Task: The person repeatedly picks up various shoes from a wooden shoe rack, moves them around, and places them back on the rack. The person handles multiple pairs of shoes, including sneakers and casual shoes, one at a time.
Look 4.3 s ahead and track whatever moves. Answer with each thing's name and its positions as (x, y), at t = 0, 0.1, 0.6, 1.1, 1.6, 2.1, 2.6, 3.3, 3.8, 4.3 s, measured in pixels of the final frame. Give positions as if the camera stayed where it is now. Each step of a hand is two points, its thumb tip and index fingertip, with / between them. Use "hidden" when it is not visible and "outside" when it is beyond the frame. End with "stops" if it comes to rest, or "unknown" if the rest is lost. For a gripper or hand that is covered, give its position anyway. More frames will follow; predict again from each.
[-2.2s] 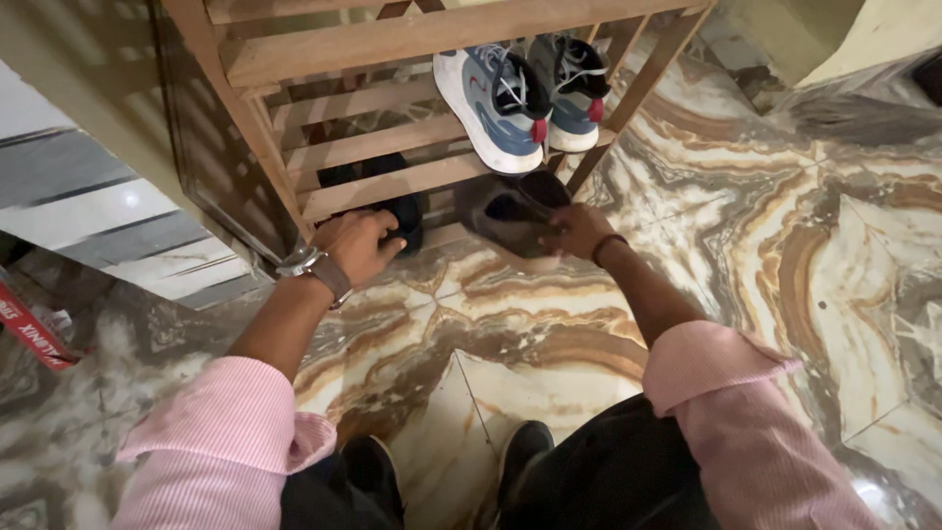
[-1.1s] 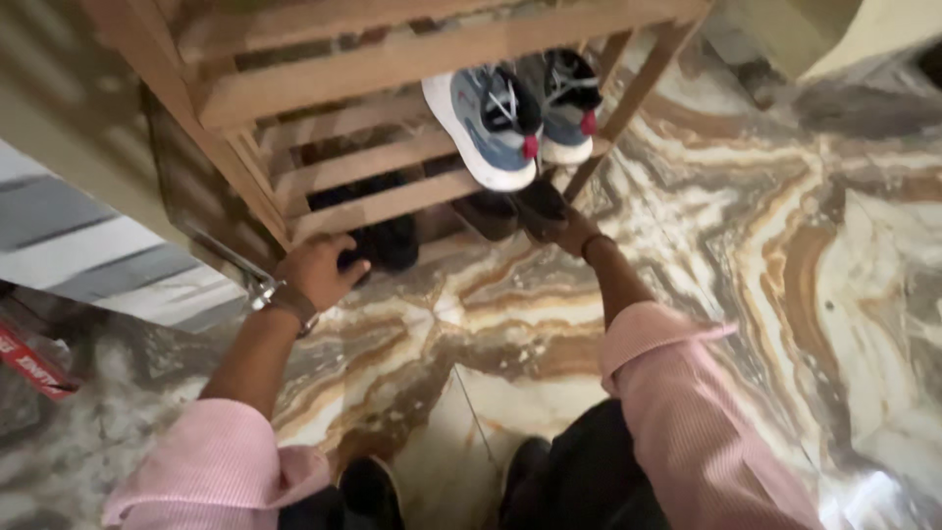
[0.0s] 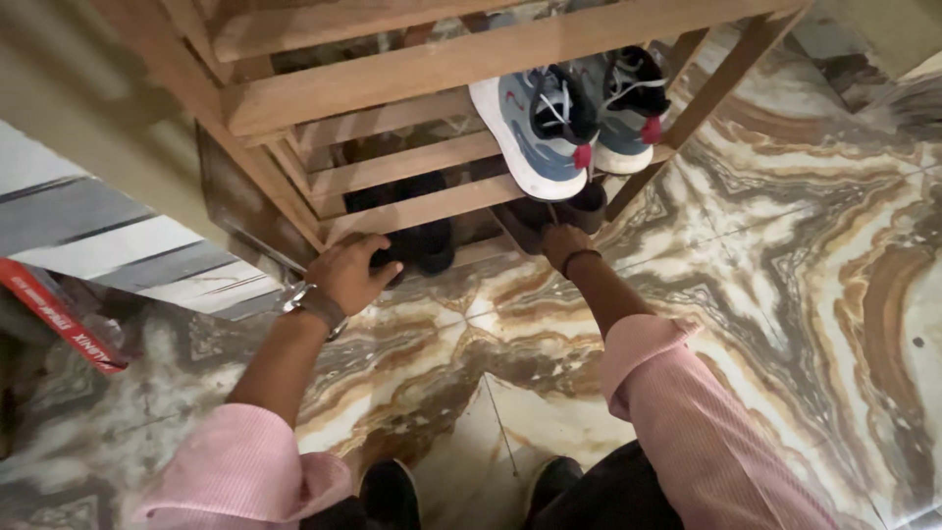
black lace-up shoe: (425, 233) (425, 233) (425, 233) (443, 267) (490, 366) (495, 357) (514, 343) (501, 345) (516, 346) (516, 346)
left hand: (399, 267)/(387, 243) (400, 267)/(387, 243) (396, 278)/(382, 253) (390, 279)/(375, 255) (392, 281)/(377, 255) (389, 284)/(374, 261) (383, 287)/(365, 263) (381, 285)/(363, 262) (393, 317)/(381, 285) (401, 311)/(388, 277)
right hand: (547, 243)/(550, 237) (543, 238)/(548, 230) (455, 289)/(447, 264) (476, 292)/(475, 277) (502, 324)/(520, 315) (542, 356)/(546, 346) (573, 357)/(577, 347) (546, 355)/(545, 344) (585, 259)/(585, 243) (612, 254)/(613, 233)

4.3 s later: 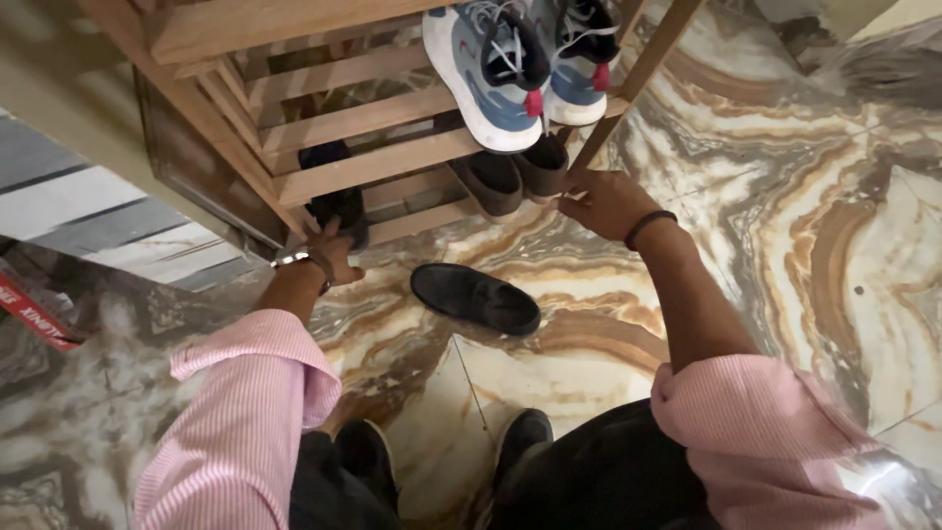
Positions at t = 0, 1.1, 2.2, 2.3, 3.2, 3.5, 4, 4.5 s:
black lace-up shoe: (336, 199) (347, 239) (352, 245) (352, 245) (380, 314) (427, 302) (453, 304) (388, 161)
left hand: (361, 278)/(347, 245) (390, 327)/(376, 315) (345, 263)/(342, 246) (344, 255)/(345, 242) (379, 275)/(377, 259) (423, 272)/(423, 252) (425, 241)/(423, 226) (375, 168)/(360, 143)
right hand: (563, 205)/(565, 186) (554, 215)/(561, 201) (562, 221)/(571, 212) (562, 221)/(572, 210) (554, 219)/(563, 209) (541, 226)/(550, 215) (463, 290)/(452, 255) (439, 194)/(434, 190)

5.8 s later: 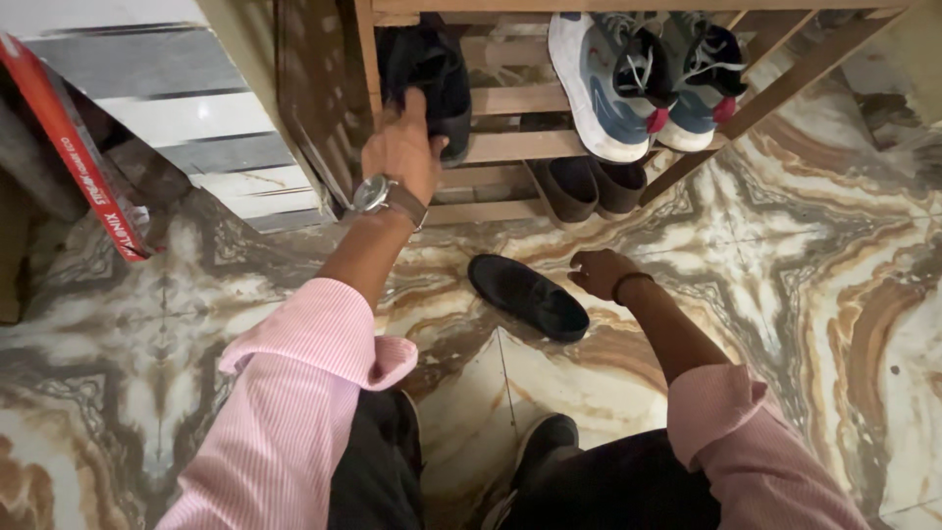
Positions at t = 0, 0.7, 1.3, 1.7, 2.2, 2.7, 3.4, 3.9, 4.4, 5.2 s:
black lace-up shoe: (528, 296) (527, 296) (514, 278) (589, 224) (538, 111) (509, 84) (494, 73) (495, 75) stops
black lace-up shoe: (430, 88) (427, 78) (421, 81) (416, 76) (423, 81) (423, 79) (418, 72) (421, 76) (420, 85) (420, 85)
blue and white sneaker: (605, 85) (605, 85) (605, 85) (605, 85) (605, 85) (605, 85) (605, 85) (605, 85) (598, 87) (587, 143)
left hand: (438, 138)/(417, 103) (470, 177)/(452, 149) (460, 171)/(440, 107) (450, 158)/(432, 102) (451, 163)/(434, 111) (451, 160)/(429, 124) (454, 170)/(423, 103) (454, 167)/(427, 107) (453, 212)/(441, 180) (457, 215)/(443, 187)
right hand: (571, 275)/(575, 264) (584, 336)/(585, 330) (530, 298)/(544, 275) (610, 233)/(623, 211) (541, 171)/(557, 151) (517, 138)/(525, 132) (503, 144)/(508, 104) (503, 147)/(534, 98) (617, 138)/(639, 100) (584, 257)/(605, 239)

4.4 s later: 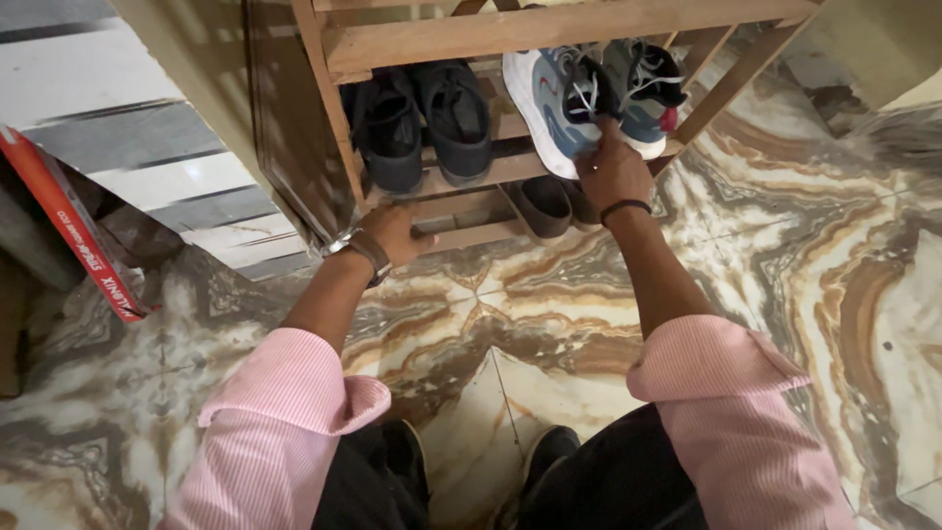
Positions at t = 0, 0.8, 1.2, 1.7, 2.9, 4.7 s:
blue and white sneaker: (556, 110) (555, 163) (528, 225) (472, 302) (423, 213) (406, 237)
blue and white sneaker: (643, 96) (643, 96) (643, 96) (643, 96) (643, 96) (626, 84)
left hand: (436, 241)/(421, 212) (439, 243)/(424, 218) (439, 242)/(425, 215) (431, 239)/(416, 207) (397, 218)/(379, 210) (422, 232)/(403, 222)
right hand: (581, 155)/(596, 118) (567, 270)/(585, 251) (529, 326)/(540, 308) (503, 359)/(508, 344) (430, 253)/(436, 226) (593, 144)/(602, 111)

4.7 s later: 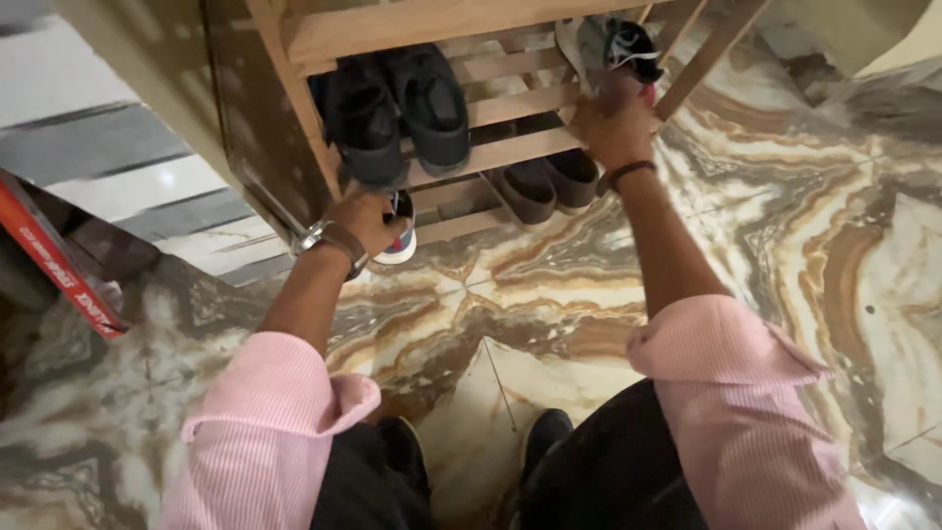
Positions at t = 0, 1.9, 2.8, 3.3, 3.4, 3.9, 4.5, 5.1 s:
blue and white sneaker: (395, 228) (436, 218) (430, 202) (419, 206) (418, 207) (426, 218) (421, 214) (411, 192)
blue and white sneaker: (611, 62) (601, 210) (482, 234) (457, 203) stops
left hand: (410, 223)/(390, 213) (424, 227)/(409, 213) (417, 221)/(402, 209) (419, 227)/(404, 211) (418, 229)/(403, 214) (435, 228)/(420, 211) (433, 215)/(409, 199) (465, 207)/(455, 191)
right hand: (579, 126)/(587, 91) (554, 276)/(544, 297) (500, 297)/(501, 304) (481, 245)/(482, 242) (492, 257)/(495, 253) (530, 237)/(536, 227) (543, 186)/(549, 182) (460, 196)/(456, 189)

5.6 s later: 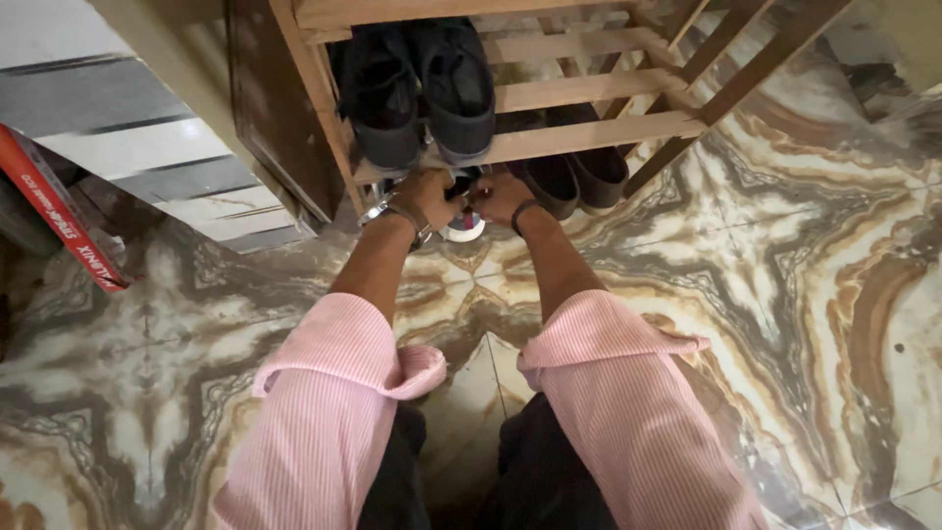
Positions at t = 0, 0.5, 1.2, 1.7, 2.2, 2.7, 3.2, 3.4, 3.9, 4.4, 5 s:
brown slip-on shoe: (546, 178) (546, 178) (545, 184) (544, 188) (542, 202) (629, 240) (680, 158) (582, 137) (533, 120) (539, 92) (537, 80)
blue and white sneaker: (386, 199) (386, 199) (403, 223) (419, 206) (414, 208) (410, 246) (411, 252) (418, 249) (411, 246) (413, 234) (421, 234)
left hand: (465, 201)/(452, 189) (451, 208)/(439, 191) (435, 222)/(420, 205) (438, 221)/(422, 207) (435, 220)/(419, 204) (436, 221)/(421, 201) (437, 223)/(423, 201) (438, 222)/(426, 201) (435, 222)/(422, 201) (437, 219)/(420, 200) (434, 222)/(417, 209)
right hand: (475, 205)/(475, 196) (501, 206)/(506, 202) (545, 214)/(566, 179) (542, 240)/(562, 219) (546, 242)/(561, 215) (666, 201)/(678, 241) (623, 155)/(643, 170) (509, 199)/(541, 206) (531, 189)/(561, 177) (548, 140)/(576, 124) (605, 117)/(622, 109)

